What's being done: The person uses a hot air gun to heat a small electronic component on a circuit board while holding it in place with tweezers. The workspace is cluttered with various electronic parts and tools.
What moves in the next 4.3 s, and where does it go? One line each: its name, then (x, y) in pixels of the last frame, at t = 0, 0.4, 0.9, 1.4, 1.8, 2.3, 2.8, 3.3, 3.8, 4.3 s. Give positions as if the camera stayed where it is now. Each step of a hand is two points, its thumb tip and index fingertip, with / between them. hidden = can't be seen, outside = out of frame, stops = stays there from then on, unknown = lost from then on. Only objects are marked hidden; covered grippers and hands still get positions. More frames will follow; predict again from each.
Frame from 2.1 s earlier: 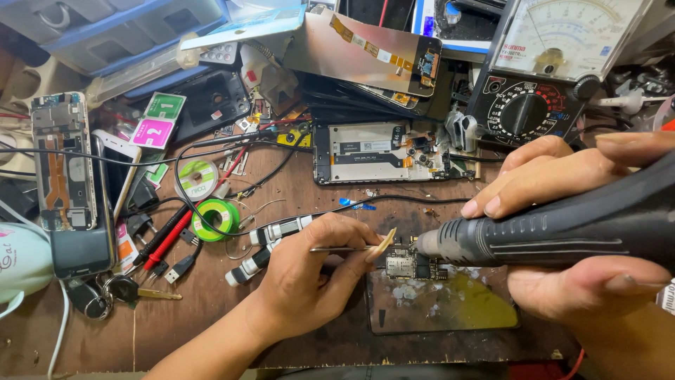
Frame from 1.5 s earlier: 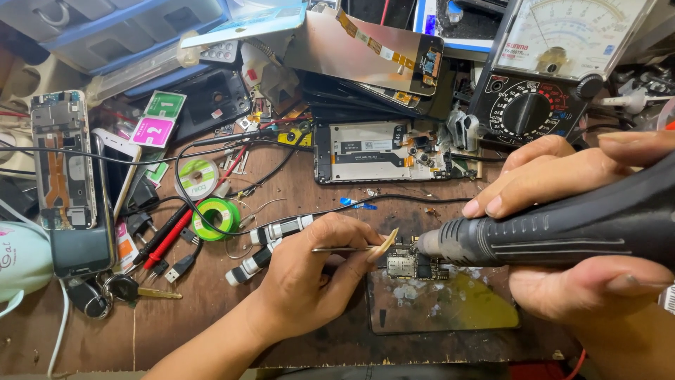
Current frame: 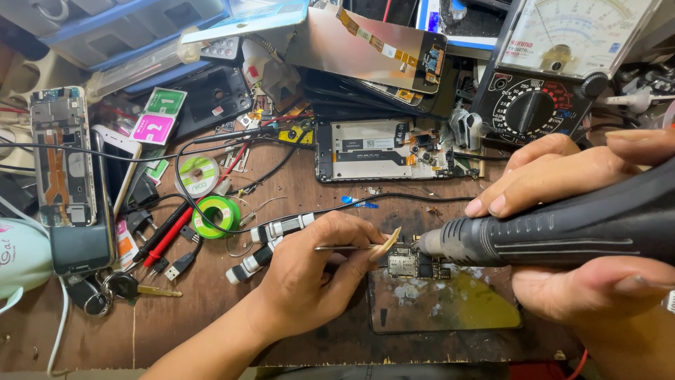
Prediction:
right hand: (652, 297)/(607, 153) (649, 293)/(589, 156) (645, 295)/(530, 200) (646, 295)/(544, 184) (645, 294)/(517, 210) (646, 296)/(523, 204) (644, 295)/(542, 179) (647, 295)/(565, 164) (645, 298)/(535, 192) (648, 298)/(555, 178)

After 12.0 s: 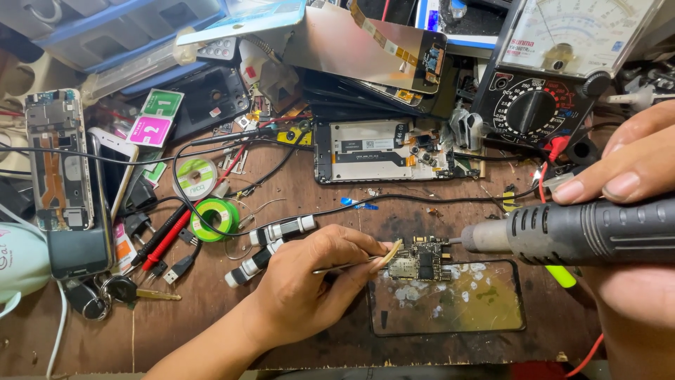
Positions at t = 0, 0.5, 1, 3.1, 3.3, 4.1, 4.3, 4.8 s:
black hot air gun: hidden hidden (602, 235) hidden (603, 233) (602, 236) (601, 235) (585, 241)
left hand: (375, 265)/(363, 260) (372, 267)/(361, 260) (360, 260)/(367, 261) (372, 260)/(371, 255) stops

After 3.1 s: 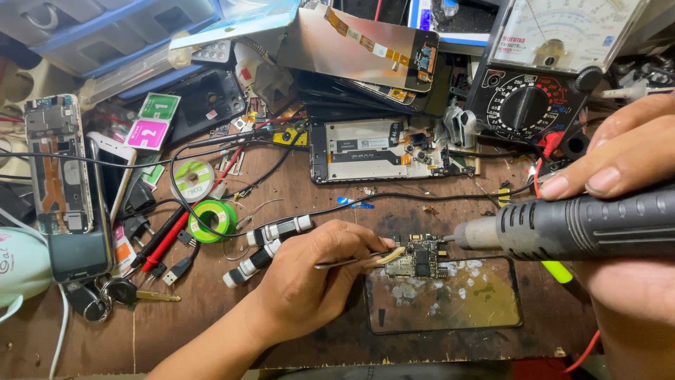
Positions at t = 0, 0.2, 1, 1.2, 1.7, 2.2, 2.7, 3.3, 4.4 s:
black hot air gun: hidden (594, 227) (592, 229) (591, 228) (574, 235) (571, 234) (561, 236) stops

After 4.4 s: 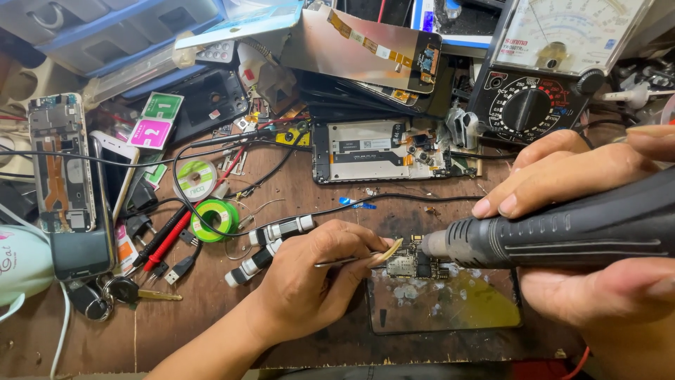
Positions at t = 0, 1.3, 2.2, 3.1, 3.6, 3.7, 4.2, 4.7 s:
right hand: (674, 299)/(602, 138) (667, 300)/(601, 135) (671, 292)/(620, 140) (667, 291)/(618, 138) (668, 295)/(611, 141) (667, 291)/(610, 133) (664, 291)/(616, 137) (671, 295)/(547, 171)

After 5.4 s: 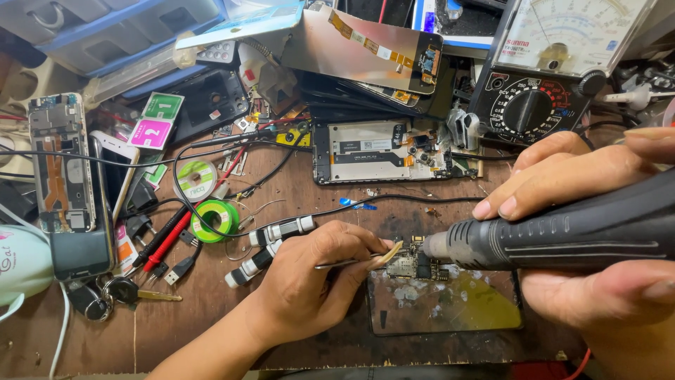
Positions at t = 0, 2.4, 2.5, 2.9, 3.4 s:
black hot air gun: (562, 236) (589, 229) (589, 229) (589, 229) (582, 232)
right hand: (669, 295)/(553, 191) (606, 238)/(606, 189) (635, 256)/(606, 193) (526, 226)/(605, 201) (569, 241)/(589, 197)

